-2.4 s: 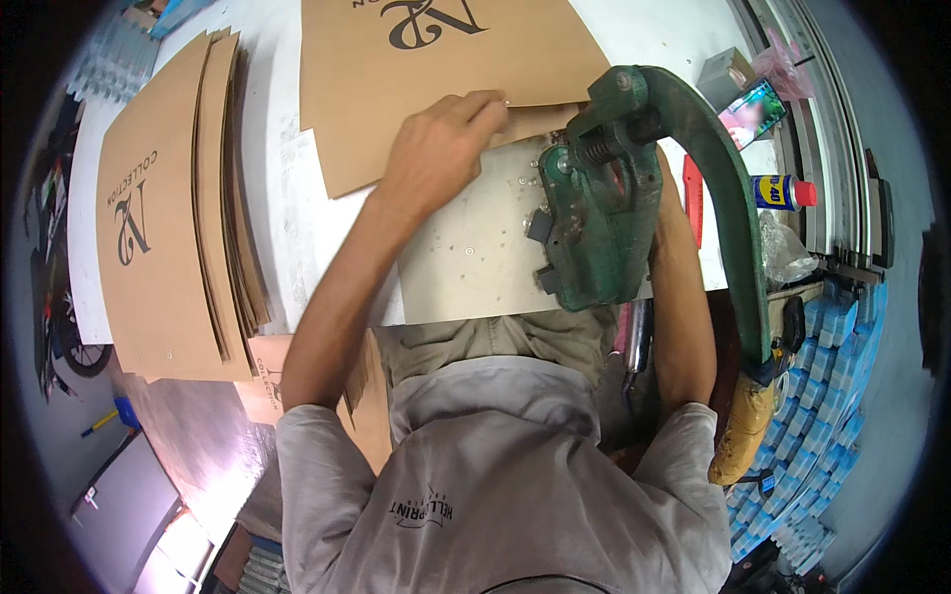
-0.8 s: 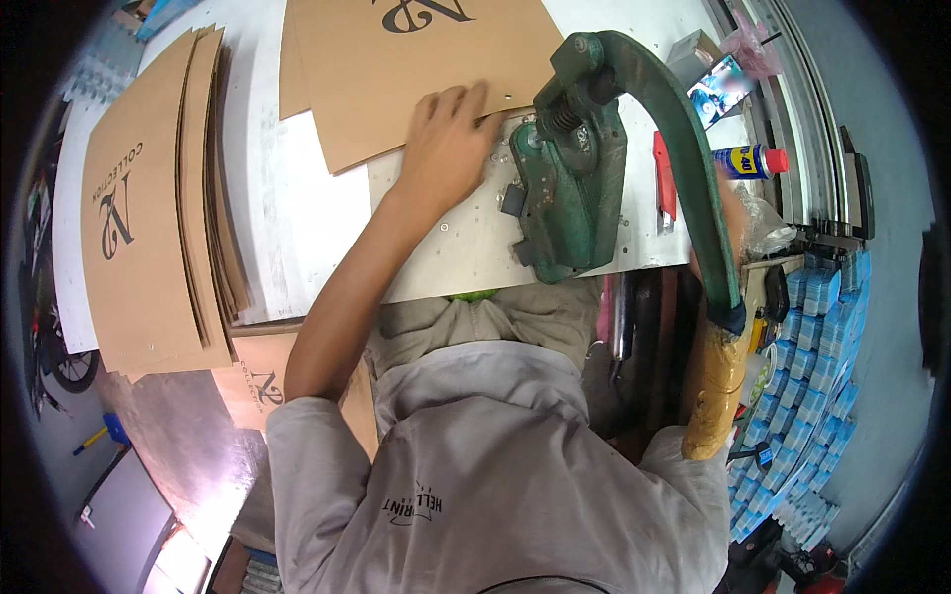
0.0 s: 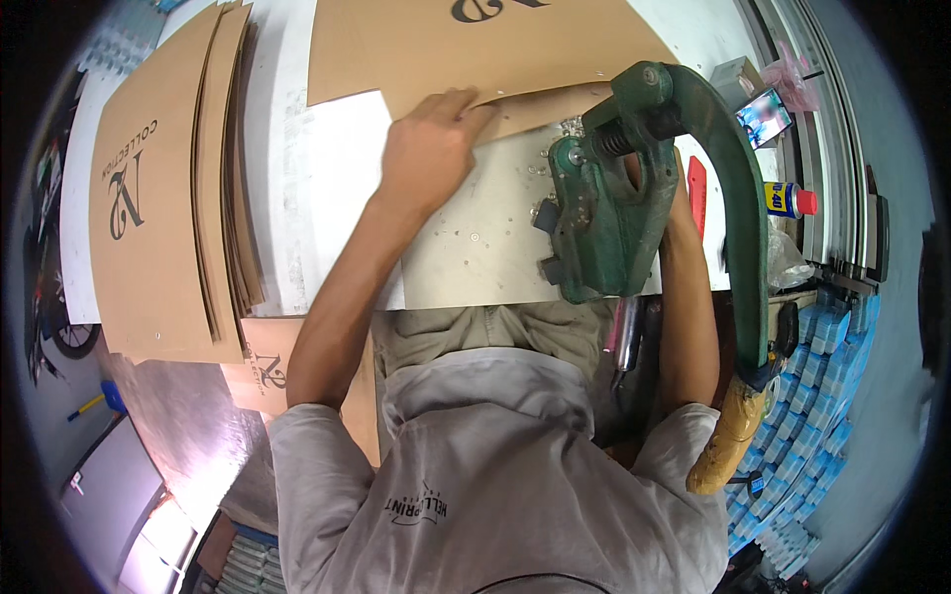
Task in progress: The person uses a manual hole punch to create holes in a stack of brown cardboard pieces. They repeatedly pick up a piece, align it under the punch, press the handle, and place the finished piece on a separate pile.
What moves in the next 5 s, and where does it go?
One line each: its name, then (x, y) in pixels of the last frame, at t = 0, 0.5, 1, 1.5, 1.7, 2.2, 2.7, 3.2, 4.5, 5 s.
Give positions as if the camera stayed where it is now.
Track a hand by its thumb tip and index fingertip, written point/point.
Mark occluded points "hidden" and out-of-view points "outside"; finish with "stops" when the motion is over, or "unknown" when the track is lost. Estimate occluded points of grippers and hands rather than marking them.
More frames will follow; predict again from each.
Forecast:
brown paper bag with logo: (498, 22) (549, 34) (555, 38) (294, 33) (158, 64) (152, 190) (142, 197) stops
brown paper bag with logo: (342, 52) (342, 52) (342, 52) (342, 52) (342, 52) (342, 52) (342, 52) outside (486, 28) (472, 26)
green punch press lever with yellow-wrapped grip: (747, 245) (747, 245) (711, 244) (750, 245) stops
left hand: (458, 127)/(495, 104) (569, 169)/(558, 143) (547, 156)/(556, 136) (273, 52)/(274, 32) (144, 122)/(133, 109) (174, 359)/(167, 345) (343, 182)/(314, 159) (457, 60)/(464, 38) (539, 139)/(549, 122) (419, 142)/(449, 109)
right hand: (609, 154)/(602, 142) (728, 174)/(718, 150) (639, 457)/(650, 351) (658, 242)/(662, 230) (661, 243)/(664, 241) (616, 179)/(621, 150) (592, 167)/(591, 135) (628, 140)/(627, 122) (780, 404)/(764, 297) (656, 225)/(654, 218)

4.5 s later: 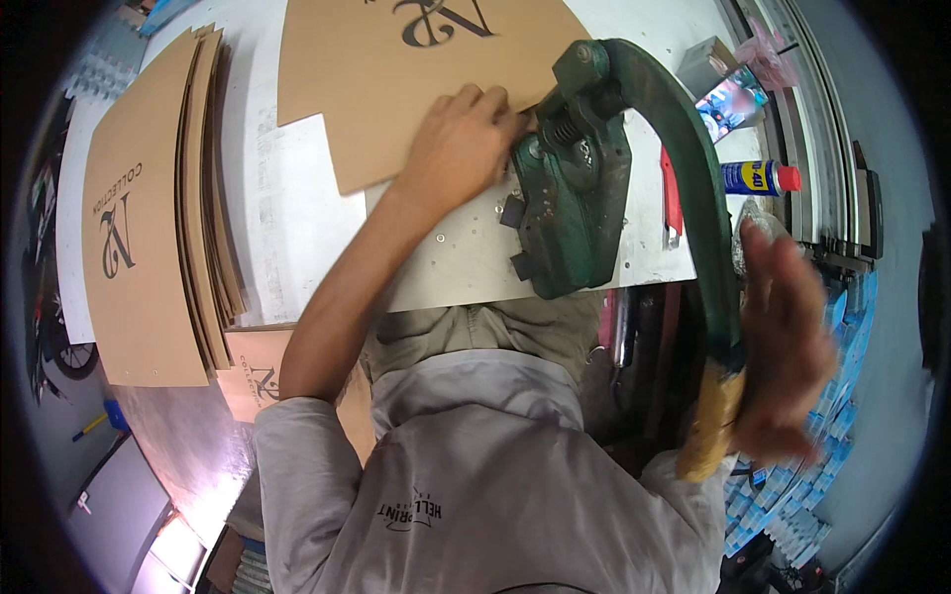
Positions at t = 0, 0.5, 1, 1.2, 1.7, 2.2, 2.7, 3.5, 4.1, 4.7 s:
brown paper bag with logo: (443, 37) (430, 36) (442, 20) (496, 19) (526, 31) (523, 37) outside outside (405, 5) (411, 9)
green punch press lever with yellow-wrapped grip: (710, 230) (710, 230) (710, 230) (710, 230) (710, 230) (664, 218) (705, 223) stops
left hand: (503, 142)/(512, 125) (387, 154)/(414, 119) (404, 132)/(434, 103) (478, 139)/(504, 116) (532, 167)/(536, 136) (537, 169)/(536, 139) (406, 51)/(414, 40) (453, 125)/(447, 82) (448, 123)/(454, 91) (439, 123)/(456, 101)
right hand: (763, 396)/(736, 282) (631, 220)/(629, 213) (572, 161)/(571, 147) (588, 129)/(578, 118) (610, 157)/(597, 159) (555, 359)/(569, 277) (639, 216)/(638, 192) (629, 204)/(627, 196) (600, 189)/(602, 171) (596, 189)/(600, 170)

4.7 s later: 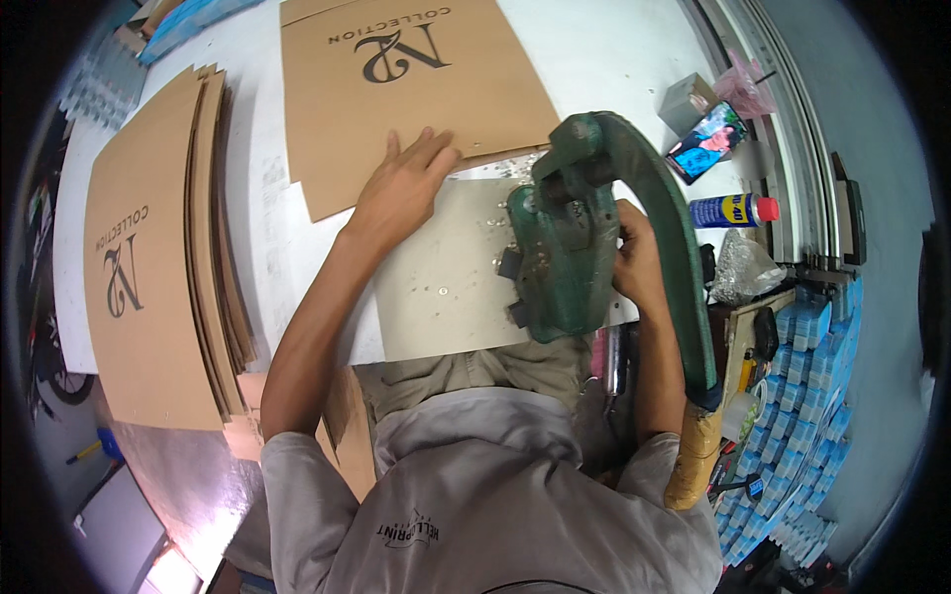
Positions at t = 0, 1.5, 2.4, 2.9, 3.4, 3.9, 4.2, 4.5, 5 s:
brown paper bag with logo: (404, 62) (402, 39) (441, 101) (451, 105) (427, 68) (412, 68) (416, 66) (415, 68) (452, 58)
left hand: (434, 176)/(449, 153) (449, 130)/(463, 114) (528, 221)/(525, 192) (530, 219)/(527, 189) (501, 194)/(507, 171) (399, 218)/(435, 172) (411, 209)/(445, 167) (425, 201)/(444, 174) (451, 199)/(472, 168)
right hand: (584, 233)/(587, 213) (533, 133)/(532, 138) (582, 202)/(574, 191) (608, 398)/(619, 323) (665, 262)/(662, 235) (621, 251)/(618, 246) (592, 224)/(592, 211) (548, 207)/(553, 180) (578, 204)/(575, 190)

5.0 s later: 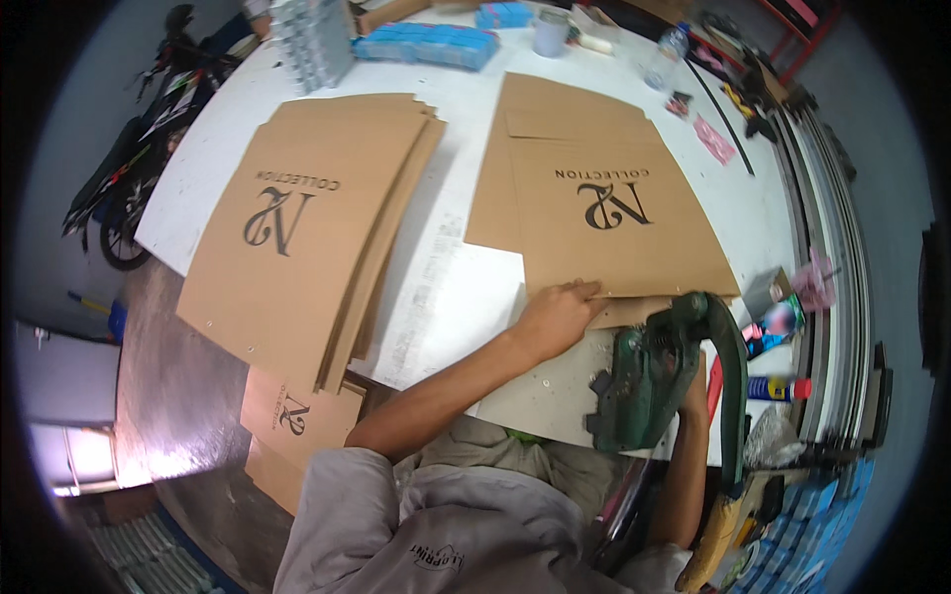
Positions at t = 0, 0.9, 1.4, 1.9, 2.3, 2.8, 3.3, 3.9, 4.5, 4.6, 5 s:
brown paper bag with logo: (612, 205) (649, 240) (637, 229) (393, 61) (284, 203) stops
brown paper bag with logo: (495, 193) (495, 193) (495, 193) (495, 193) (495, 193) (495, 193) (575, 163) (601, 225) (605, 238) (606, 240) (597, 238)
green punch press lever with yellow-wrapped grip: (734, 404) (734, 404) (734, 404) (734, 404) (734, 404) (734, 404) (734, 404) (734, 404) (734, 404) (734, 404) (697, 397)
left hand: (575, 316)/(599, 298) (622, 352)/(630, 331) (608, 335)/(622, 318) (306, 250)/(313, 233) (257, 338)/(264, 343) (530, 312)/(526, 303) (582, 256)/(590, 238) (610, 326)/(633, 312) (631, 352)/(633, 335) (630, 352)/(630, 335) (617, 348)/(625, 328)
right hand: (662, 354)/(662, 343) (728, 376)/(728, 363) (699, 456)/(721, 400) (669, 407)/(673, 395) (679, 395)/(680, 394) (659, 359)/(662, 345) (662, 342)/(658, 337) (681, 335)/(668, 335) (682, 362)/(676, 362) (720, 369)/(718, 360) (634, 499)/(641, 440)

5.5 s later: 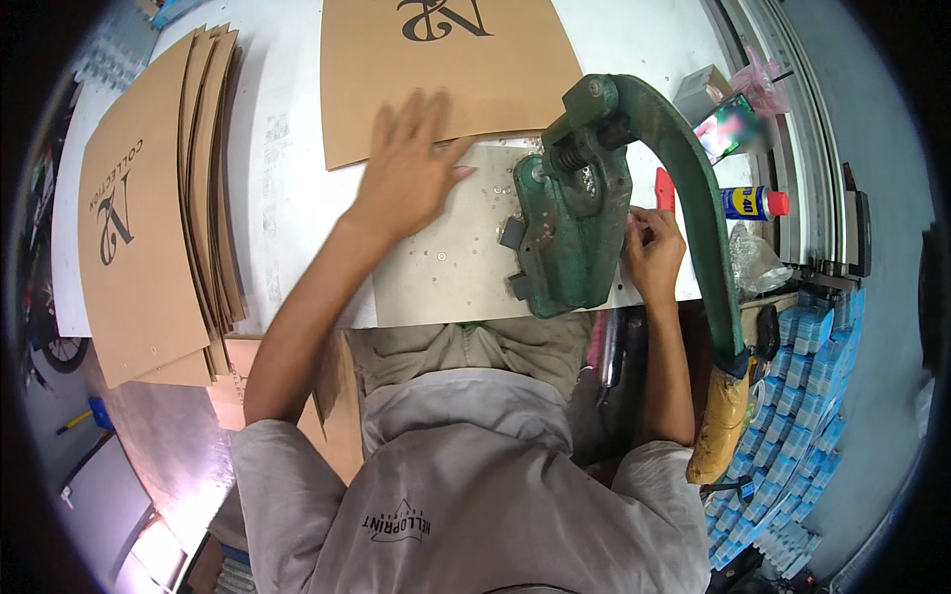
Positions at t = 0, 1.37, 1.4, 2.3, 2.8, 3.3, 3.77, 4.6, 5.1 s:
brown paper bag with logo: (443, 30) (520, 58) (522, 57) (512, 28) outside (396, 30) (396, 33) (429, 48) (444, 74)
left hand: (458, 162)/(464, 130) (527, 190)/(530, 164) (530, 192)/(533, 165) (496, 124)/(498, 117) (418, 79)/(421, 76) (458, 138)/(442, 119) (450, 144)/(450, 115) (470, 152)/(502, 129) (533, 193)/(530, 168)
right hand: (631, 218)/(639, 206) (591, 181)/(585, 182) (592, 184)/(587, 186) (704, 239)/(696, 205) (605, 220)/(610, 216) (617, 205)/(619, 201) (565, 186)/(564, 166) (566, 155)/(566, 151) (575, 170)/(572, 164)

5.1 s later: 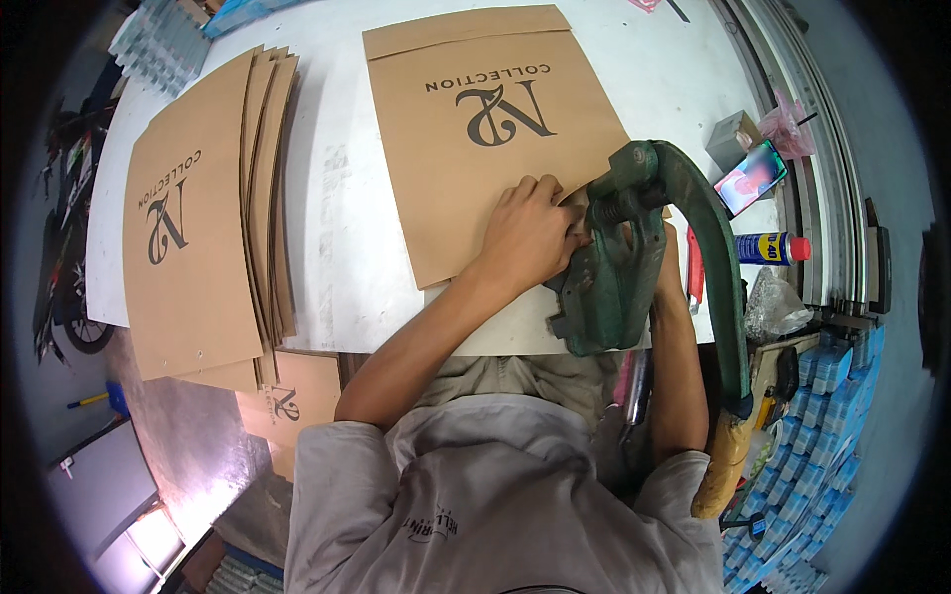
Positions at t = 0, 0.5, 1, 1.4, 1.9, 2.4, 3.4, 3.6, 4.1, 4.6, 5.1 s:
brown paper bag with logo: (498, 122) (501, 122) (493, 129) (496, 123) (483, 74) (484, 76) (467, 76) stops
green punch press lever with yellow-wrapped grip: (725, 297) (725, 297) (678, 279) (725, 310) stops
left hand: (574, 238)/(573, 214) (574, 232)/(572, 209) (577, 230)/(569, 208) (582, 235)/(585, 209) (536, 193)/(539, 183) (538, 193)/(535, 182) (550, 189)/(549, 176) (551, 188)/(549, 177) (549, 186)/(547, 172) (553, 189)/(555, 177) (545, 191)/(551, 176)
right hand: (613, 219)/(611, 213) (623, 223)/(624, 225) (607, 433)/(611, 334) (689, 299)/(692, 279) (651, 291)/(652, 287) (648, 290)/(651, 281) (655, 279)/(657, 276) stops

